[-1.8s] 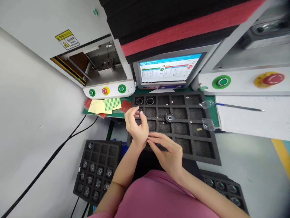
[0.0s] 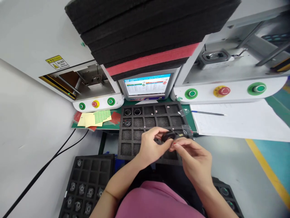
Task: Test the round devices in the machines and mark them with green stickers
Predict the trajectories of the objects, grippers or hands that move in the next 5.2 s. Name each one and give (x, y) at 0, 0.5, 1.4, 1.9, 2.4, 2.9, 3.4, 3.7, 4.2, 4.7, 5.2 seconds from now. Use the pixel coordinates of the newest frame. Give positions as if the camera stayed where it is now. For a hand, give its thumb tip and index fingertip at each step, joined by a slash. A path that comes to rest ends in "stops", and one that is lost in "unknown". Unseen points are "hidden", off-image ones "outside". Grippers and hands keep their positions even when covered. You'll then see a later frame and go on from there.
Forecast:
round black device: (169, 137) (167, 146) (167, 169) (168, 168) (172, 175) (177, 181) (168, 155) (175, 160) (179, 165) (178, 170) (183, 171)
small red sticker: hidden hidden hidden (175, 176) (180, 183) (186, 192) (166, 149) (177, 158) hidden hidden hidden
left hand: (170, 139)/(169, 134) (171, 148)/(176, 140) (173, 188)/(177, 156) (174, 186)/(176, 156) (174, 189)/(176, 161) (181, 199)/(190, 172) (171, 158)/(178, 155) (180, 167)/(182, 166) (180, 174)/(188, 159) (174, 175)/(187, 152) (178, 175)/(192, 155)
right hand: (174, 144)/(175, 148) (170, 164)/(173, 171) (177, 174)/(179, 184) (175, 173)/(179, 183) (178, 182)/(177, 169) (187, 191)/(165, 154) (185, 153)/(171, 145) (178, 160)/(171, 155) (183, 163)/(181, 163) (189, 169)/(185, 172) (189, 165)/(188, 168)

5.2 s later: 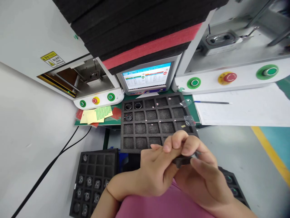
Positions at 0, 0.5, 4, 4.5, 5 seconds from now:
round black device: (184, 159) (184, 146) hidden (204, 126) (197, 122)
round black device: (128, 117) (128, 117) (129, 119) (129, 118) (127, 109)
left hand: (179, 163)/(192, 143) (185, 151)/(190, 151) (131, 120)/(126, 117) (131, 120)/(127, 118) (132, 110)/(130, 109)
right hand: (189, 153)/(188, 156) (194, 148)/(181, 140) unknown

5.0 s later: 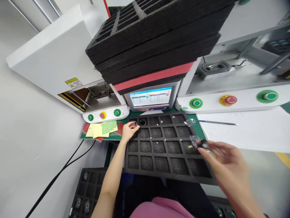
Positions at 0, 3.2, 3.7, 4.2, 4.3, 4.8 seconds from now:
round black device: (203, 145) hidden hidden hidden (209, 68) (209, 68)
round black device: (133, 125) hidden hidden hidden (100, 94) (100, 94)

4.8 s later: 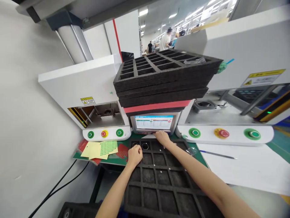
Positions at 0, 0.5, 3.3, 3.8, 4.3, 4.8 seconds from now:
clear plastic film: hidden hidden hidden (166, 206) (188, 199) (192, 210)
left hand: (143, 150)/(141, 151) (128, 160)/(131, 162) unknown
right hand: (153, 138)/(156, 135) (163, 149)/(169, 151) (196, 208)/outside (177, 201)/(173, 215) (198, 207)/(202, 217) outside

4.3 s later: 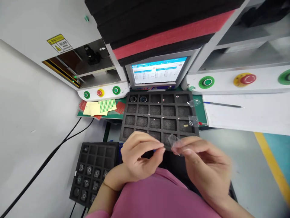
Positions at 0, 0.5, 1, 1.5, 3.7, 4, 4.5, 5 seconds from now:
round black device: (82, 168) (82, 168) (82, 168) (82, 168) (113, 142) (145, 147) (156, 145) (159, 146)
clear plastic film: (174, 142) (176, 150) (174, 149) (210, 130) hidden (185, 136) stops
left hand: (161, 146)/(163, 148) (177, 153)/(178, 150) (172, 149)/(168, 152) (150, 141)/(152, 143) (111, 141)/(113, 142) (149, 150)/(148, 145) (158, 152)/(157, 143) (162, 151)/(164, 144)
right hand: (182, 148)/(184, 154) (178, 158)/(181, 160) (177, 152)/(181, 156) (211, 135)/(209, 140) unknown

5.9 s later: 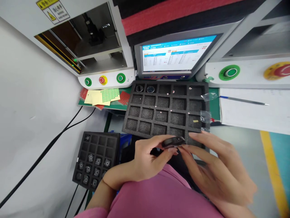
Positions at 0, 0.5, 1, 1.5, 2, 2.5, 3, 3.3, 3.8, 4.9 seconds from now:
round black device: (173, 142) (173, 143) (171, 143) (159, 135) (164, 141) (166, 143) (164, 141) (166, 141) (170, 140) (175, 141)
left hand: (175, 150)/(176, 140) (175, 151)/(176, 141) (173, 150)/(174, 141) (160, 141)/(160, 132) (163, 145)/(168, 137) (165, 147)/(171, 139) (164, 146)/(168, 139) (167, 145)/(168, 142) (176, 143)/(170, 143) (179, 143)/(176, 144)
right hand: (182, 146)/(182, 149) (178, 149)/(177, 152) (179, 148)/(177, 152) (195, 149)/(193, 154) (183, 147)/(175, 146) (183, 149)/(175, 148) (182, 149)/(177, 152) (186, 144)/(183, 147) (192, 143)/(193, 140) (193, 143)/(189, 146)

